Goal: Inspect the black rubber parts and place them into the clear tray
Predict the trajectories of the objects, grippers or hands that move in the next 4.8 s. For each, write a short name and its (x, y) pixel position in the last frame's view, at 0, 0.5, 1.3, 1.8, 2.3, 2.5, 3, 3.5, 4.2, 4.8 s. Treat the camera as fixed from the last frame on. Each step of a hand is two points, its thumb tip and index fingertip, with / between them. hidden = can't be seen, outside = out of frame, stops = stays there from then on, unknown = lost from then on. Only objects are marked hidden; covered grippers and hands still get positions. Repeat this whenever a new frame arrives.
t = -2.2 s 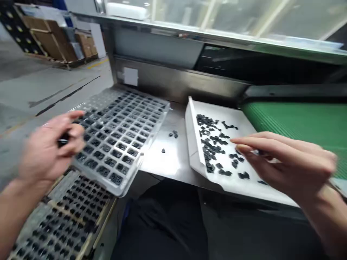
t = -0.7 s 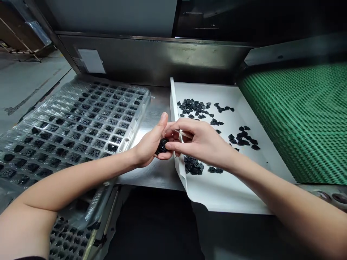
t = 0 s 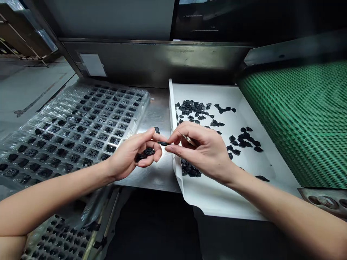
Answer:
small metal trimming knife: (189, 140) (183, 147) (179, 149) (178, 149) (179, 144) (180, 149) (181, 146) (171, 145) (171, 151) (167, 148)
black rubber part: (164, 144) (160, 149) (158, 151) (157, 152) (160, 147) (160, 148) (159, 150) (154, 147) (153, 149) (155, 152)
left hand: (156, 127)/(167, 142) (160, 149)/(164, 149) (161, 153)/(159, 149) (161, 158)/(163, 150) (160, 152)/(167, 141) (160, 151)/(166, 141) (160, 153)/(164, 145) (152, 146)/(158, 142) (153, 148)/(156, 144) (153, 150)/(158, 147)
right hand: (167, 146)/(171, 146) (166, 151)/(165, 150) (162, 154)/(161, 152) (158, 155)/(166, 156) (161, 151)/(167, 154) (161, 151)/(166, 155) (160, 149)/(165, 156) (168, 147)/(160, 137) (163, 153)/(156, 139) (167, 150)/(157, 145)

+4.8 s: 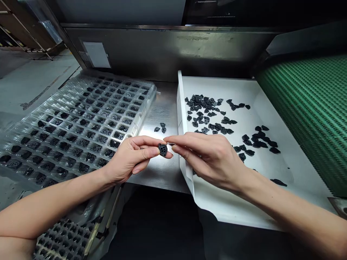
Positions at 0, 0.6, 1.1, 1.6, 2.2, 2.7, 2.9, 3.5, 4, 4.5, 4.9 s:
small metal trimming knife: (177, 145) (184, 151) (183, 148) (191, 145) (188, 147) (189, 146) (190, 148) (197, 146) (194, 139) (193, 141) (196, 142)
handful of black rubber parts: hidden hidden hidden (133, 142) hidden hidden hidden (111, 118) (168, 143) (166, 150) (147, 159)
black rubber part: (163, 149) (161, 146) (163, 151) (149, 131) (44, 106) (49, 105) (56, 114) hidden hidden hidden hidden
left hand: (161, 147)/(166, 144) (160, 145)/(163, 142) (164, 151)/(166, 147) (147, 129)/(152, 129) (51, 102)/(47, 103) (54, 109)/(50, 108) (57, 115)/(54, 113) (105, 83)/(130, 103) (181, 104)/(194, 119) (185, 113)/(195, 127) (173, 145)/(176, 134)
right hand: (177, 147)/(166, 142) (173, 150)/(164, 138) (168, 155)/(164, 138) (178, 147)/(170, 133) (177, 152)/(168, 140) (180, 151)/(171, 139) (179, 152)/(170, 142) (182, 145)/(175, 140) (178, 144)/(171, 132) (180, 143)/(173, 136) (178, 145)/(178, 139)

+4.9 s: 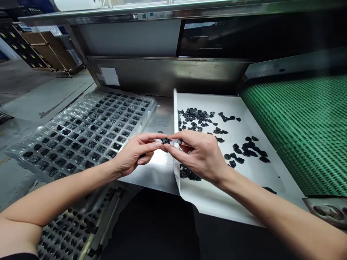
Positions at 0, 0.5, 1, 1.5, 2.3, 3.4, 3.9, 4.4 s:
small metal trimming knife: (181, 142) (177, 147) (172, 147) (171, 148) (169, 145) (176, 149) stops
black rubber part: (165, 141) (160, 141) (156, 145) (156, 147) (155, 147) (100, 100) (76, 116) hidden
left hand: (163, 143)/(167, 137) (159, 140)/(162, 138) (155, 143)/(158, 140) (155, 145)/(159, 143) (154, 144)/(160, 142) (103, 103)/(97, 100) (74, 105)/(74, 107) (74, 85)/(84, 94)
right hand: (166, 144)/(168, 141) (164, 145)/(165, 139) (165, 148)/(159, 136) (165, 149)/(159, 141) (166, 148)/(160, 141) (170, 152)/(163, 141) (168, 153)/(160, 147) (169, 153)/(160, 147)

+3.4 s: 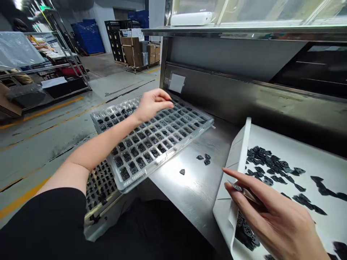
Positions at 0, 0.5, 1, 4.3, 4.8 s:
small metal trimming knife: (245, 193) (239, 192) (242, 193) hidden (255, 188)
black rubber part: (171, 101) (137, 105) hidden hidden hidden
left hand: (173, 105)/(169, 100) (141, 96)/(139, 97) (153, 81)/(154, 90) (234, 186)/(232, 179) (230, 177)/(230, 175)
right hand: (232, 190)/(225, 172) (229, 189)/(220, 177) (231, 191)/(221, 177) unknown

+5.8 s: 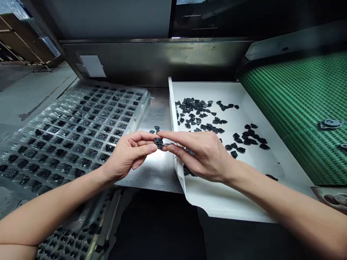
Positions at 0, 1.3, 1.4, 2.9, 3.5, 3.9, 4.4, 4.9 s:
small metal trimming knife: (182, 148) outside outside hidden (275, 158) (220, 155) (225, 142) (213, 142)
black rubber part: (159, 143) (152, 143) (154, 144) (148, 143) (150, 144) (152, 144) (148, 145) (144, 145)
black rubber part: hidden hidden hidden hidden hidden hidden (223, 144) (207, 143)
left hand: (160, 146)/(160, 139) (156, 141)/(155, 136) (158, 143)/(156, 139) (152, 136)/(158, 139) (157, 142)/(160, 141) (153, 142)/(161, 140) (159, 146)/(160, 141) (151, 130)/(155, 139)
right hand: (170, 147)/(160, 134) outside outside unknown

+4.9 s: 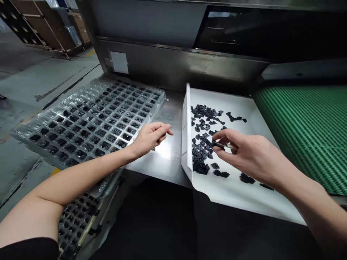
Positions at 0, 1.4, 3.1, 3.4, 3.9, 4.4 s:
small metal trimming knife: (223, 145) (194, 135) hidden hidden (228, 116) (223, 116)
black rubber part: (163, 137) (173, 135) (85, 101) hidden hidden hidden
black rubber part: (218, 145) (188, 135) hidden hidden (203, 123) hidden
left hand: (173, 125)/(173, 134) (179, 139)/(175, 136) (85, 94)/(83, 95) (76, 78)/(79, 87) (185, 99)/(181, 113) (212, 123)/(199, 121)
right hand: (218, 148)/(217, 143) (179, 136)/(180, 141) unknown

